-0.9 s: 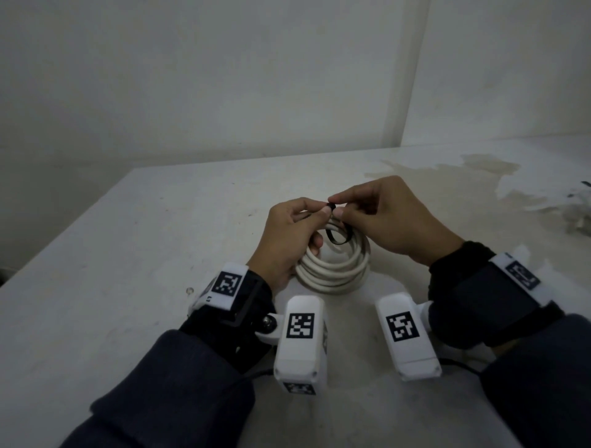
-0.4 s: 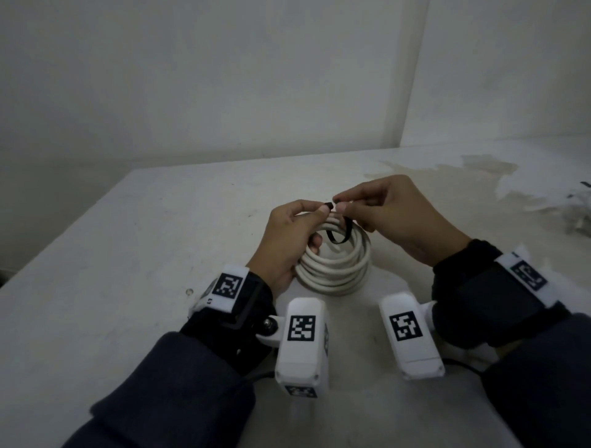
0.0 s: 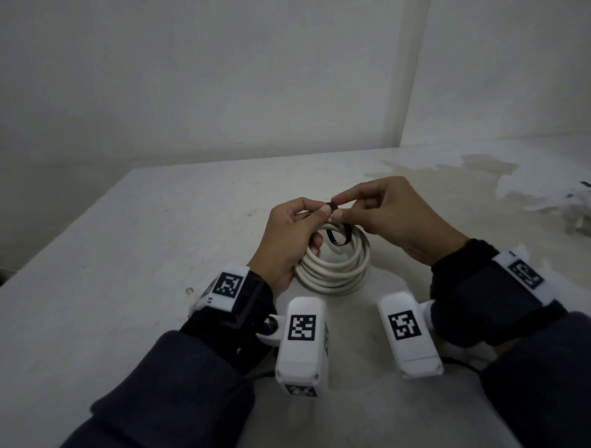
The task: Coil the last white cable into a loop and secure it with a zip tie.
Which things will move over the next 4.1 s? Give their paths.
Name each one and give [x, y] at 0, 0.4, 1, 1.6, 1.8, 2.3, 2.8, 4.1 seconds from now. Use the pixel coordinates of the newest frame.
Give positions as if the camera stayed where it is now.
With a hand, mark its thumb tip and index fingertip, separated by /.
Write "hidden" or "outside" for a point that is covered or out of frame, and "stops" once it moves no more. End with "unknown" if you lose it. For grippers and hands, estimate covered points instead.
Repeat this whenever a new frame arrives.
coiled white cable: [333, 261] [333, 262] [336, 263] [335, 263] [334, 263] [337, 268] [338, 273] [348, 283]
black zip tie: [339, 227] [339, 228] [342, 229] [336, 225] [333, 224] [338, 228] [340, 229] [359, 220]
left hand: [326, 209]/[331, 213] [326, 209]/[332, 213] [330, 211]/[337, 216] [328, 208]/[334, 212] [325, 209]/[333, 212] [332, 214]/[338, 221] [335, 217]/[339, 224] [358, 226]/[349, 241]
right hand: [335, 212]/[333, 202] [333, 213]/[334, 204] [333, 207]/[338, 207] [333, 223]/[337, 203] [330, 221]/[334, 204] [328, 246]/[338, 213] [332, 231]/[342, 218] [365, 193]/[413, 190]

